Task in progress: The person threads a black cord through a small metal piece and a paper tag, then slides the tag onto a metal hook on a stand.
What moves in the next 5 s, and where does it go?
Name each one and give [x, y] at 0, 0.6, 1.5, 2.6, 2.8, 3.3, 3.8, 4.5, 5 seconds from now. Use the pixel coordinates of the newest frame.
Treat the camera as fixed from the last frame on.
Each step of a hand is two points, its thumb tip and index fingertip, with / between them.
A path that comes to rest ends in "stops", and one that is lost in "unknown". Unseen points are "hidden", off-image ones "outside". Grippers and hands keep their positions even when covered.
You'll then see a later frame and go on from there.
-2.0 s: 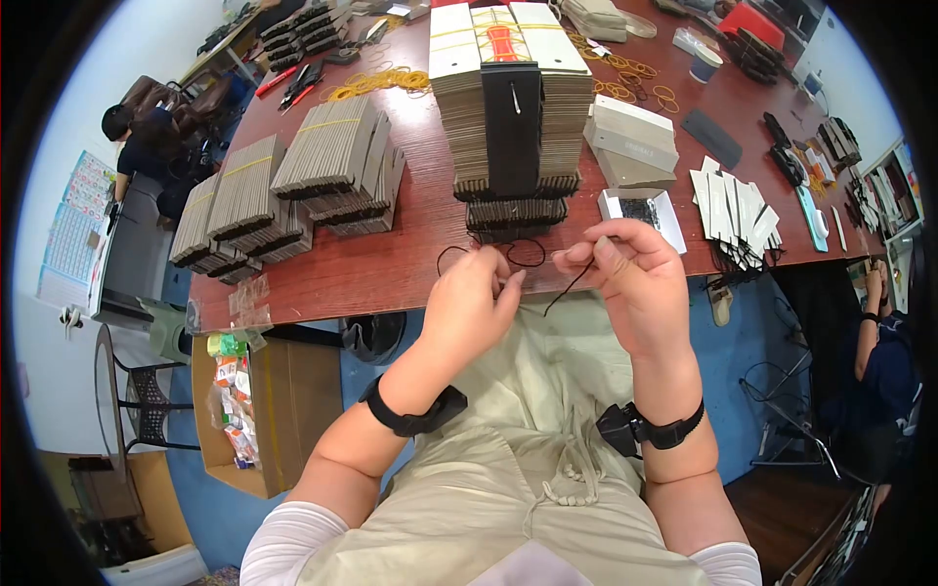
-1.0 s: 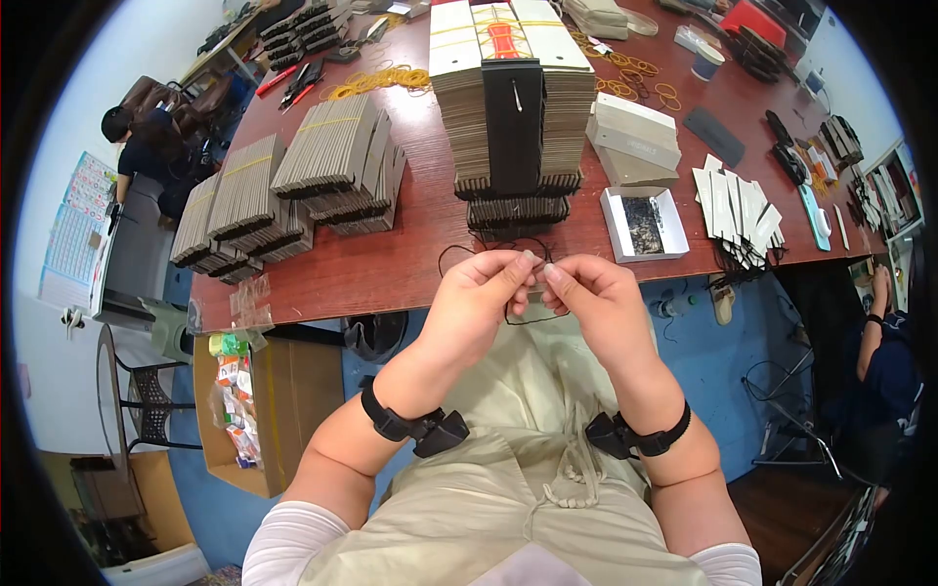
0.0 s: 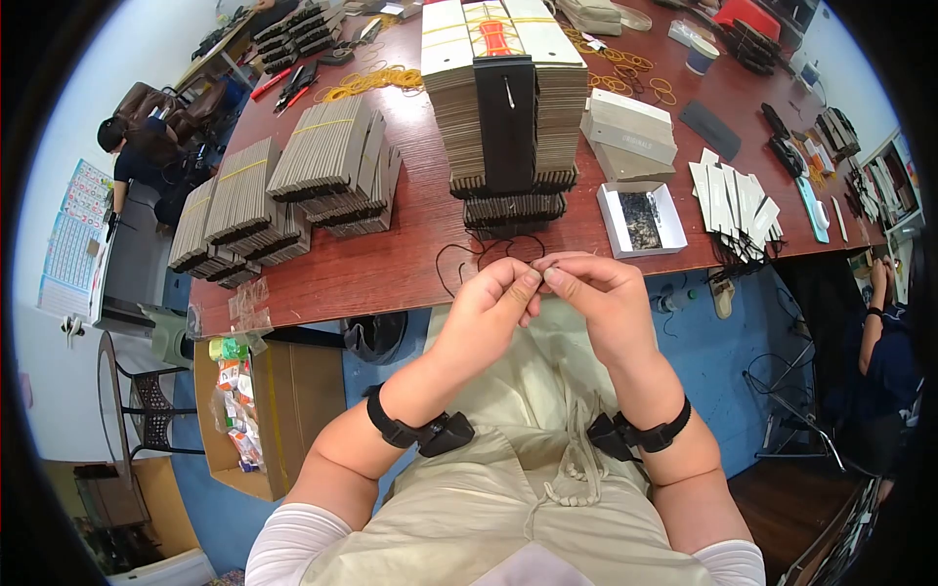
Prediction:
black cord: [536, 278] [532, 330] [543, 275] [557, 278] [557, 280] [556, 283] [562, 305] [559, 285] [554, 273]
small metal pin: hidden hidden hidden [575, 281] [565, 284] [561, 292] [564, 307] [543, 293] [543, 293]
left hand: [534, 274]/[542, 288] [535, 279]/[545, 291] [536, 285]/[542, 281] [545, 290]/[549, 284] [545, 295]/[549, 286] [543, 299]/[550, 289] [550, 315]/[555, 309] [532, 281]/[531, 275] [529, 287]/[531, 278]
right hand: [554, 277]/[545, 266] [558, 271]/[547, 260] [607, 237]/[606, 230] [586, 282]/[599, 261] [574, 285]/[594, 269] [562, 302]/[560, 276] [569, 307]/[572, 296] [553, 302]/[556, 296] [559, 285]/[564, 280]

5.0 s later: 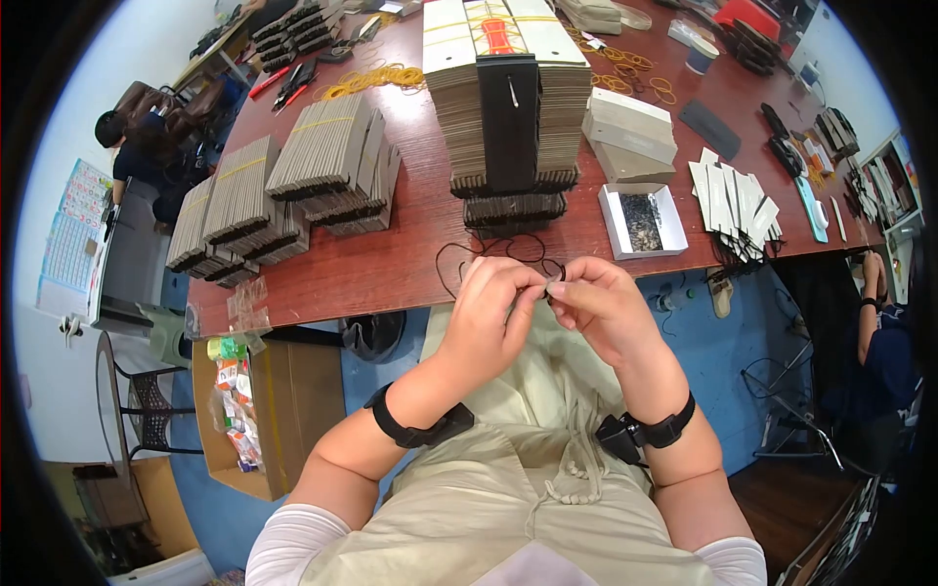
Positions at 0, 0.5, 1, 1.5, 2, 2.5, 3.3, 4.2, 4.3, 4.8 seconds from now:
black cord: [555, 272] [556, 278] [565, 279] [543, 278] [539, 302] [560, 316] [544, 312] [539, 297] [537, 298] [502, 270]
gray paper tag: [633, 117] [633, 117] [633, 117] [633, 117] [633, 117] [633, 117] [633, 117] [629, 115] [630, 115] [577, 125]
left hand: [530, 287]/[532, 278] [528, 304]/[533, 290] [532, 295]/[535, 287] [522, 295]/[525, 289] [520, 302]/[523, 296] [528, 305]/[531, 307] [555, 278]/[564, 293] [538, 304]/[534, 314] [535, 304]/[532, 315] [508, 272]/[511, 276]
right hand: [560, 285]/[565, 280] [559, 293]/[575, 289] [557, 299]/[573, 298] [566, 283]/[569, 285] [554, 309]/[549, 288] [553, 301]/[550, 296] [572, 291]/[572, 273] [645, 155]/[647, 140] [649, 156]/[647, 141] [603, 164]/[606, 149]

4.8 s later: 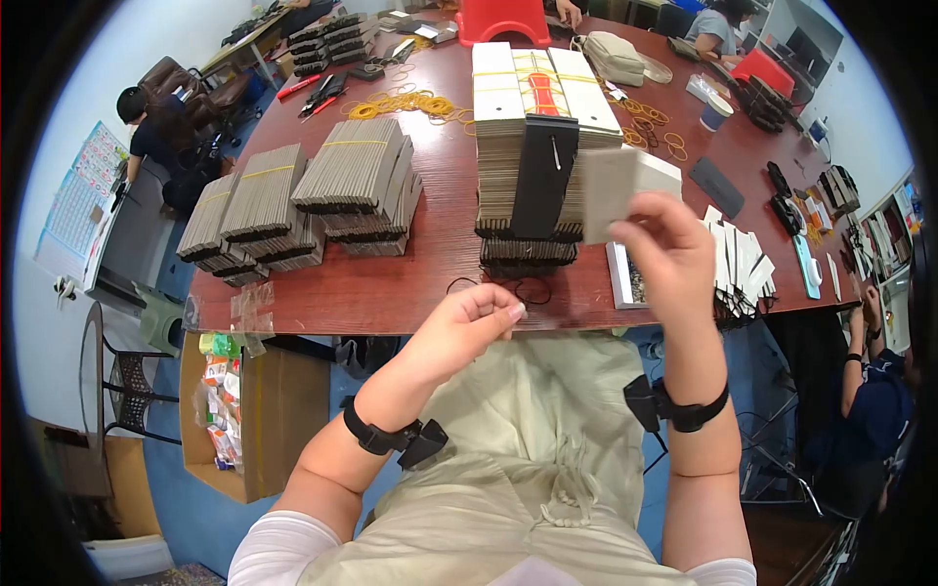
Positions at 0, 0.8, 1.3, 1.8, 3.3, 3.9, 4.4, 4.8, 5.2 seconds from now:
black cord: [516, 311] [564, 188] [541, 166] [546, 176] [528, 247] [571, 258] [575, 269] [571, 268] [558, 274]
gray paper tag: [610, 193] [557, 217] [547, 196] [571, 184] [507, 270] [549, 280] [542, 305] [530, 296] [521, 297]
left hand: [521, 312]/[523, 317] [525, 181]/[536, 186] [502, 175]/[511, 176] [495, 226]/[498, 221] [498, 272]/[510, 277] [475, 276]/[478, 253] [533, 320]/[541, 263] [538, 319]/[552, 299] [540, 327]/[541, 275]
right hand: [621, 223]/[626, 210] [558, 252]/[565, 240] [549, 233]/[568, 212] [552, 204]/[598, 192] [575, 183]/[556, 189] [616, 246]/[607, 208] [572, 264]/[559, 252] [571, 263]/[551, 248] [583, 265]/[569, 260]

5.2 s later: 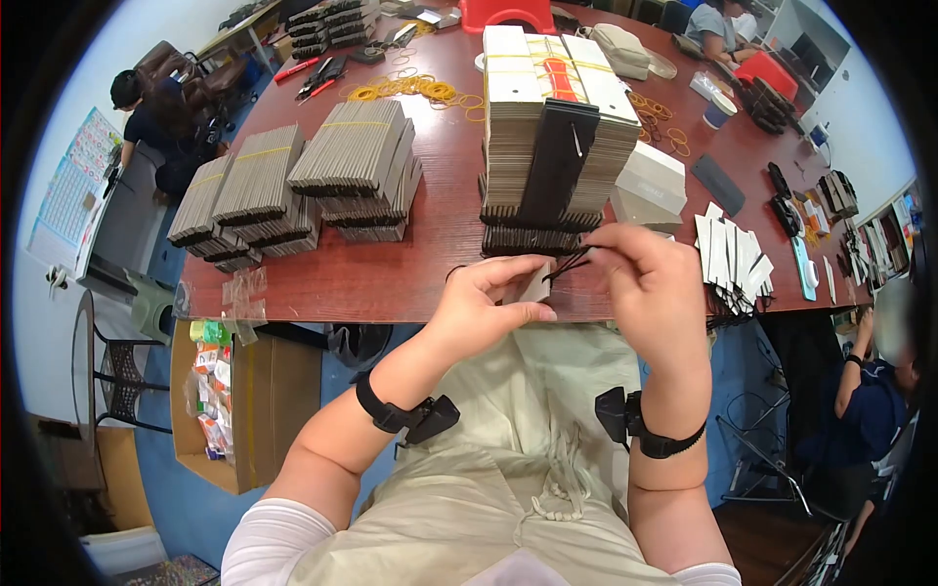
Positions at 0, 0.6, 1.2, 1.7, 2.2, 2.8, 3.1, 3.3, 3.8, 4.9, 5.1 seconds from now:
black cord: [569, 264] [558, 298] [647, 324] hidden hidden hidden hidden hidden hidden hidden hidden
black cord: [539, 281] [539, 281] [539, 281] [539, 281] [537, 278] [602, 323] [580, 347] [600, 368] [579, 317] [548, 377] [575, 339]
gray paper tag: [533, 287] [527, 299] [577, 315] hidden hidden hidden hidden hidden hidden hidden hidden
left hand: [544, 318]/[547, 265] [530, 324]/[544, 277] [547, 325]/[555, 279] [503, 308]/[504, 296] [454, 289]/[456, 271] [547, 281]/[584, 312] [514, 266]/[530, 282] [543, 292]/[568, 312] [553, 325]/[555, 346] [550, 345]/[539, 371] [551, 353]/[555, 369]
right hand: [594, 256]/[580, 250] [574, 297]/[577, 310] [640, 315]/[643, 326] [676, 292]/[684, 289] [582, 281]/[584, 279] [574, 324]/[570, 289] [600, 334]/[592, 310] [617, 296]/[620, 276] [577, 316]/[563, 305] [559, 336]/[551, 332] [575, 316]/[567, 313]

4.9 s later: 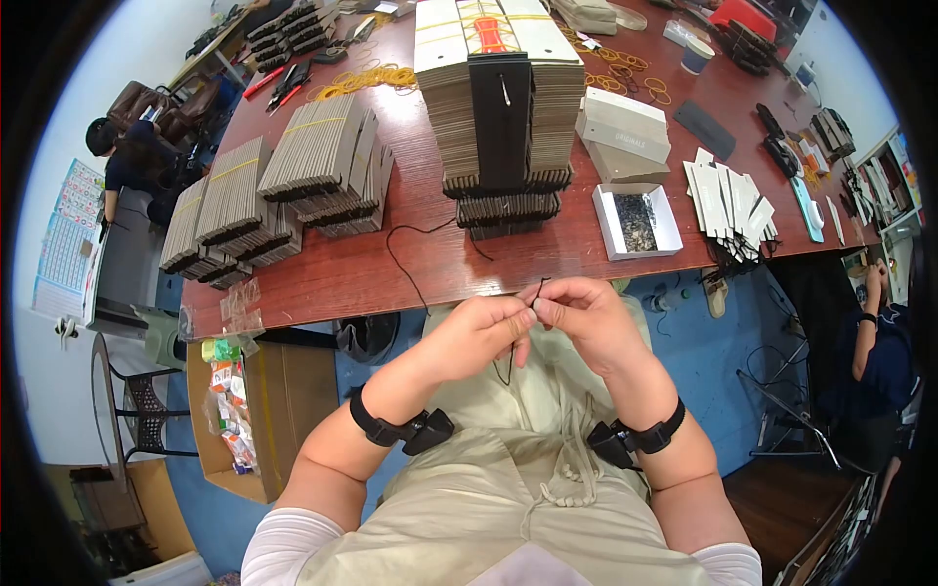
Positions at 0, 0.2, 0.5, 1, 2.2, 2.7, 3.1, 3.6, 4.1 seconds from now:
black cord: [513, 349] [536, 304] [542, 302] [556, 275] [546, 265] [562, 275] [559, 284] [557, 282] [548, 274]
small metal pin: hidden hidden hidden hidden hidden [577, 263] [572, 277] [570, 275] [552, 282]
left hand: [534, 315]/[528, 343] [536, 322]/[545, 339] [535, 333]/[527, 361] [531, 302]/[529, 260] [540, 279]/[548, 281] [548, 292]/[552, 288] [542, 299]/[542, 290] [537, 298]/[539, 290] [535, 292]/[539, 289]
right hand: [542, 304]/[534, 300] [556, 281]/[548, 278] [568, 263]/[564, 250] [553, 279]/[560, 244] [638, 232]/[640, 220] [596, 254]/[591, 252] [590, 263]/[582, 256] [582, 270]/[578, 261] [563, 284]/[554, 270]

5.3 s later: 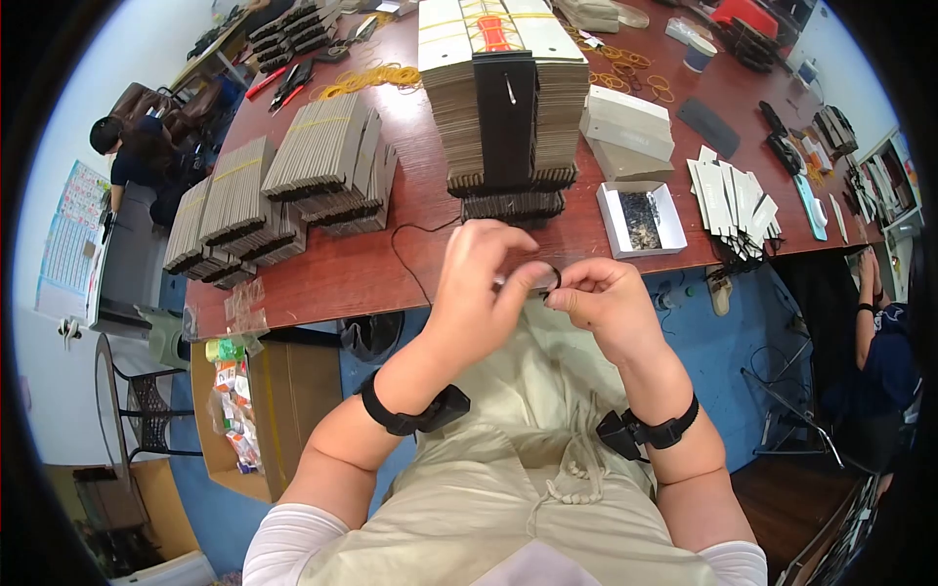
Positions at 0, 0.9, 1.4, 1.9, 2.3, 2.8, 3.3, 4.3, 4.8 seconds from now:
black cord: [554, 281] [571, 264] [577, 263] [571, 268] [570, 269] [551, 299] [554, 303] [551, 283] [529, 257]
left hand: [528, 263]/[526, 257] [537, 287]/[539, 276] [534, 304]/[538, 294] [528, 283]/[542, 282] [531, 289]/[538, 285] [528, 297]/[533, 292] [533, 293]/[536, 304] [537, 255]/[542, 288] [520, 257]/[530, 272]
right hand: [553, 301]/[555, 288] [566, 278]/[576, 275] [562, 288]/[573, 291] [560, 293]/[573, 292] [561, 284]/[574, 287] [564, 299]/[558, 281] [562, 295]/[559, 292] [622, 153]/[631, 142] [638, 144]/[636, 127]

